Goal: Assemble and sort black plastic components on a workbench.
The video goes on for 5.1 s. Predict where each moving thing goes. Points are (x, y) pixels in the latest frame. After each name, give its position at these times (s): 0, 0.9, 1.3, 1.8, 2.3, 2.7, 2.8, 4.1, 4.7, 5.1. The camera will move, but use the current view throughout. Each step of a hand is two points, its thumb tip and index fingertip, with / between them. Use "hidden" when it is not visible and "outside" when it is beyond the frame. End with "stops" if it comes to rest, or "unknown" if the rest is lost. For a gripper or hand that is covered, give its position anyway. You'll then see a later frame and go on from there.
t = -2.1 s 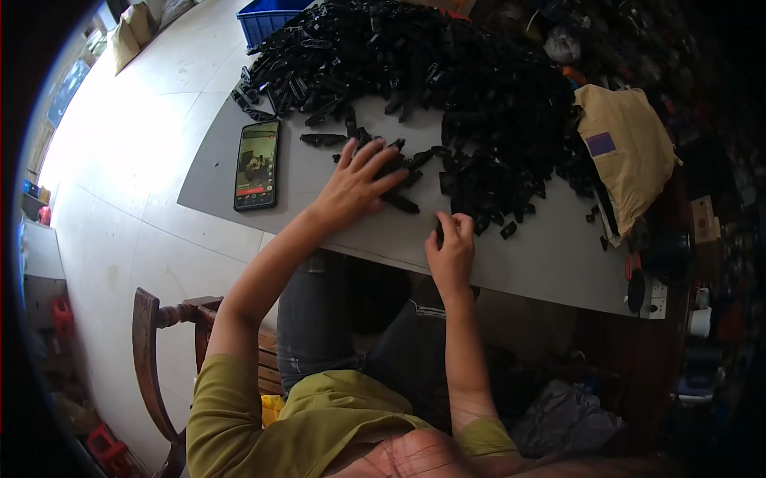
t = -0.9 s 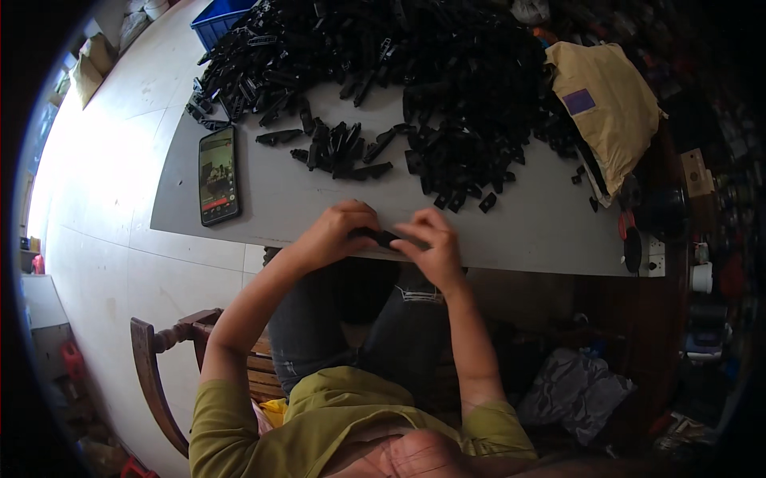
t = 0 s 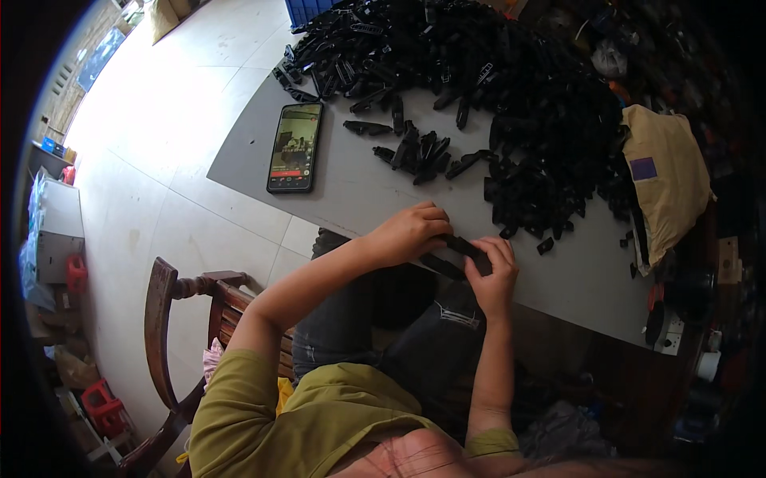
long black plastic shell: hidden hidden (424, 175) (430, 170) (447, 229) (456, 241) (456, 240) (456, 251) stops
long black plastic shell: (462, 165) (462, 165) (462, 165) (462, 165) (462, 165) (462, 165) (462, 165) (471, 215) (471, 224) (454, 254)
small black plastic clip: hidden hidden hidden (509, 239) (497, 251) (474, 255) (474, 255) hidden hidden hidden
small black plastic clip: hidden hidden hidden hidden hidden hidden hidden (506, 218) (475, 238) hidden
left hand: (439, 246)/(448, 233) (438, 257)/(450, 246) (436, 256)/(446, 243) (416, 194)/(415, 184) (428, 228)/(435, 215) (436, 243)/(447, 233) (436, 242)/(448, 231) (461, 216)/(471, 203) (445, 226)/(455, 215) (439, 165)/(439, 152)
right hand: (471, 256)/(475, 240) (475, 274)/(484, 258) (456, 267)/(464, 252) (504, 233)/(514, 230) (489, 253)/(500, 239) (456, 257)/(465, 239) (457, 256)/(466, 240) (502, 218)/(509, 205) (467, 242)/(474, 222) (481, 202)/(494, 193)

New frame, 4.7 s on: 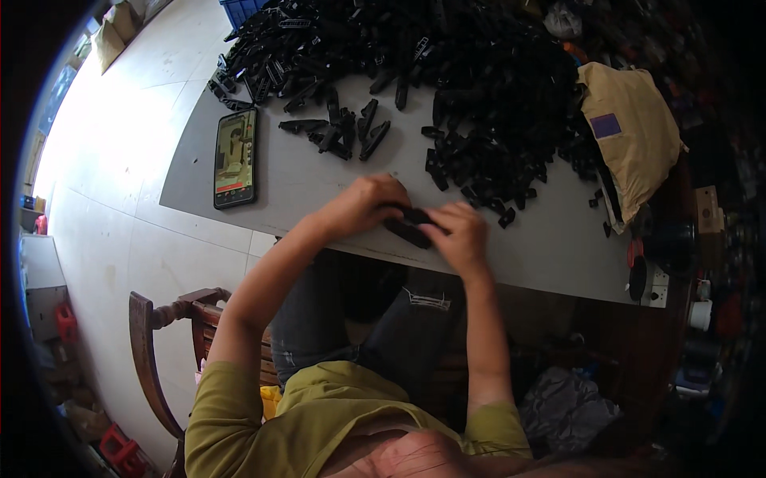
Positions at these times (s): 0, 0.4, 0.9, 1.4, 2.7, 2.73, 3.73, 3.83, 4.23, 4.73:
long black plastic shell: (406, 214) (386, 252) (386, 252) (386, 252) (386, 252) (386, 252) hidden hidden hidden hidden
long black plastic shell: (375, 140) (382, 131) (388, 177) (394, 213) (390, 244) (390, 244) (390, 244) hidden hidden hidden
long black plastic shell: (366, 118) (366, 118) (366, 118) (366, 118) (397, 207) (398, 208) (400, 246) stops
long black plastic shell: hidden hidden hidden hidden hidden hidden hidden (349, 139) (383, 199) (391, 208)
small black plastic clip: hidden (439, 180) (446, 209) (443, 224) hidden hidden hidden hidden hidden hidden
small black plastic clip: hidden hidden hidden hidden (427, 164) (427, 164) (427, 164) (428, 165) (418, 207) (419, 218)
left hand: (396, 213)/(405, 201) (383, 152)/(381, 138) (395, 203)/(395, 180) (395, 220)/(400, 206) (397, 217)/(404, 201) (397, 217)/(403, 201) (339, 149)/(334, 134) (341, 153)/(342, 138) (378, 206)/(384, 191) (383, 215)/(392, 202)
right hand: (423, 226)/(427, 205) (432, 182)/(445, 172) (436, 209)/(445, 198) (428, 226)/(430, 209) (427, 212)/(432, 193) (430, 215)/(433, 195) (420, 202)/(425, 183) (427, 174)/(433, 156) (409, 209)/(412, 193) (408, 220)/(411, 205)

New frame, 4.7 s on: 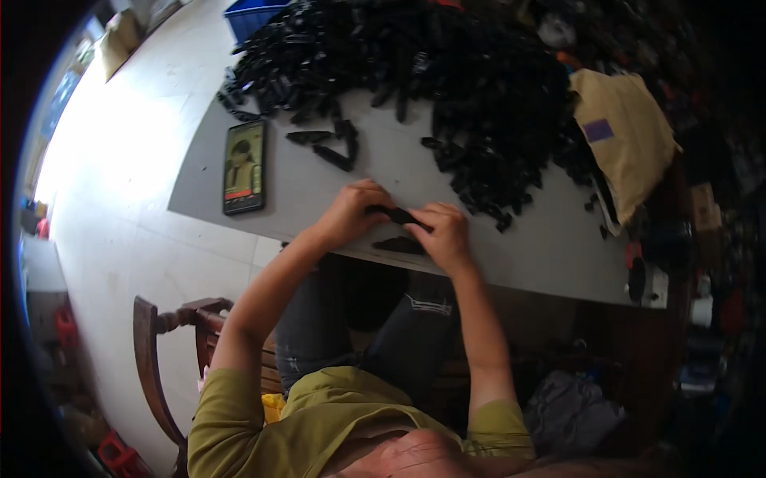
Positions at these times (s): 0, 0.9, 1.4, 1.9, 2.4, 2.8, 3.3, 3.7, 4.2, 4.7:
long black plastic shell: (393, 214) (426, 265) (426, 265) (426, 265) hidden hidden hidden hidden hidden hidden
long black plastic shell: (333, 158) (411, 215) (420, 217) (417, 214) (409, 249) (409, 249) (409, 249) hidden hidden hidden
long black plastic shell: (309, 137) (309, 137) (309, 137) (309, 137) (309, 173) (386, 186) (388, 221) (396, 226) (390, 228) (388, 226)
small black plastic clip: hidden (436, 213) (449, 234) (429, 238) hidden hidden hidden hidden hidden hidden
small black plastic clip: hidden hidden hidden hidden (468, 203) (450, 225) (428, 239) (422, 240) (427, 240) (428, 235)
left hand: (385, 222)/(393, 209) (400, 217)/(406, 206) (395, 225)/(405, 210) (395, 228)/(406, 213) (320, 176)/(321, 165) (387, 197)/(395, 184) (370, 214)/(382, 204) (381, 237)/(389, 219) (374, 241)/(379, 227) (379, 240)/(381, 224)
right hand: (409, 226)/(412, 212) (435, 220)/(441, 201) (444, 238)/(447, 224) (417, 237)/(426, 228) (461, 209)/(464, 199) (442, 224)/(450, 211) (417, 240)/(425, 230) (412, 239)/(415, 219) (414, 245)/(415, 225) (414, 241)/(412, 219)

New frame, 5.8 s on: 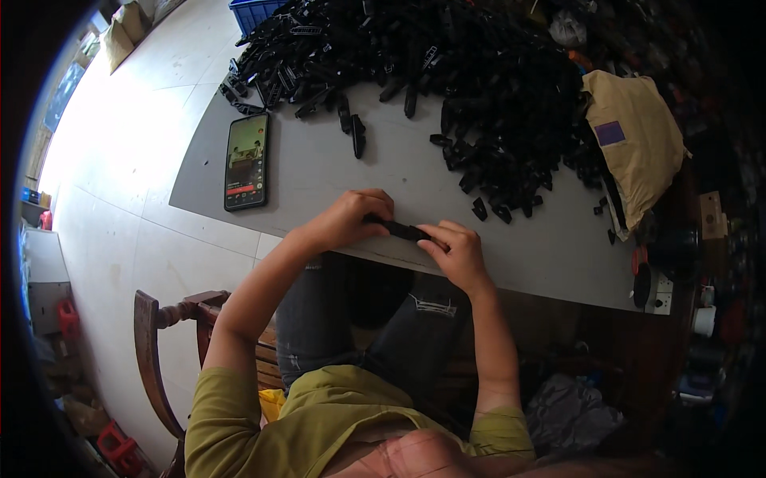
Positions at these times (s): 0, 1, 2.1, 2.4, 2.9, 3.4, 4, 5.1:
long black plastic shell: (395, 228) (402, 250) hidden hidden hidden hidden hidden hidden
long black plastic shell: (358, 136) (406, 213) (415, 227) (415, 227) (415, 227) hidden hidden hidden
long black plastic shell: (343, 115) (343, 115) (420, 205) (417, 203) (418, 206) (402, 255) stops
small black plastic clip: hidden hidden (446, 202) (441, 202) (441, 219) hidden hidden hidden
small black plastic clip: hidden hidden hidden hidden hidden hidden (497, 207) (460, 219)
left hand: (383, 235)/(387, 221) (398, 217)/(407, 205) (396, 205)/(406, 192) (400, 207)/(410, 195) (404, 211)/(415, 199) (337, 85)/(323, 51) (417, 155)/(417, 117) (405, 221)/(408, 201)
right hand: (417, 240)/(418, 222) (430, 220)/(437, 201) (459, 198)/(449, 184) (434, 203)/(431, 184) (429, 221)/(432, 202) (419, 265)/(421, 245) (488, 203)/(497, 196) (456, 223)/(463, 214)

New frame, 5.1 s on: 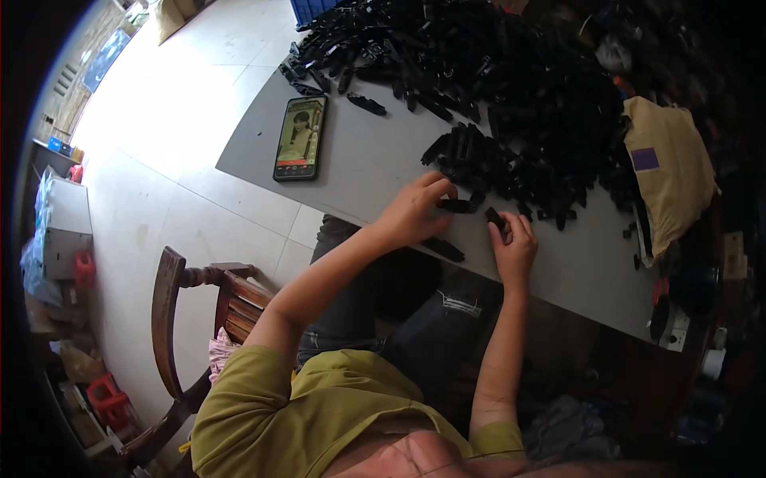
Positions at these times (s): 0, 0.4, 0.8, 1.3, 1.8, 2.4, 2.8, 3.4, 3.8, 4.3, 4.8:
long black plastic shell: (456, 206) (448, 224) (446, 223) (445, 227) (450, 232) (448, 237) (448, 237) (448, 237) (448, 237) (448, 237) hidden
long black plastic shell: hidden hidden hidden hidden hidden (506, 196) (496, 213) (487, 236) stops
long black plastic shell: hidden hidden hidden hidden hidden hidden (451, 172) (458, 167) (463, 203) (477, 207) (484, 235)
small black plastic clip: (497, 221) (485, 236) (487, 231) (469, 235) hidden hidden hidden hidden hidden hidden hidden
small black plastic clip: hidden hidden hidden hidden (551, 219) (519, 226) (484, 237) hidden hidden hidden hidden
small black plastic clip: hidden hidden hidden hidden hidden hidden hidden (522, 211) (482, 216) (483, 228) hidden
left hand: (446, 214)/(450, 196) (440, 229)/(447, 216) (438, 232)/(443, 219) (430, 234)/(437, 219) (426, 233)/(438, 220) (456, 211)/(462, 193) (440, 220)/(451, 208) (440, 179)/(445, 166) (436, 204)/(439, 193) (441, 211)/(448, 200) (463, 200)/(473, 183)
right hand: (493, 225)/(500, 216) (473, 239)/(480, 227) (473, 235)/(481, 221) (462, 234)/(467, 221) (547, 217)/(556, 205) (506, 227)/(512, 211) (472, 239)/(478, 219) (511, 209)/(524, 208) (473, 214)/(481, 201) (474, 224)/(484, 218) (497, 225)/(510, 210)

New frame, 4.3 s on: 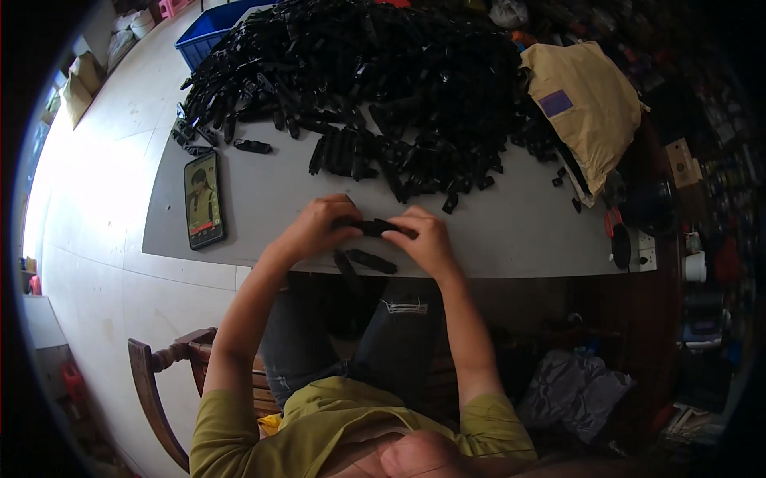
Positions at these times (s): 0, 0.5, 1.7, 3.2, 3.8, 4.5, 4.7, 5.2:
long black plastic shell: (365, 226) (364, 262) (364, 262) (364, 262) hidden hidden hidden hidden
long black plastic shell: hidden (378, 204) (353, 222) (337, 259) stops
long black plastic shell: hidden hidden hidden (367, 226) (365, 242) stops
long black plastic shell: hidden hidden hidden (354, 176) (355, 180) (365, 217) (368, 220) (366, 234)
small black plastic clip: hidden (427, 211) (392, 228) hidden hidden hidden hidden hidden
small black plastic clip: hidden hidden (397, 197) (410, 230) hidden hidden hidden hidden
small black plastic clip: hidden hidden hidden hidden (430, 196) (396, 219) (403, 225) hidden
left hand: (353, 227)/(356, 215) (371, 210)/(376, 190) (351, 234)/(356, 219) (356, 230)/(362, 217) (346, 187)/(350, 173) (354, 226)/(360, 211) (355, 225)/(361, 212) (308, 164)/(315, 151)
right hand: (391, 229)/(399, 219) (415, 222)/(424, 202) (379, 236)/(381, 217) (395, 234)/(399, 219) (423, 197)/(434, 187) (386, 223)/(387, 204) (391, 230)/(388, 209) (413, 190)/(424, 174)

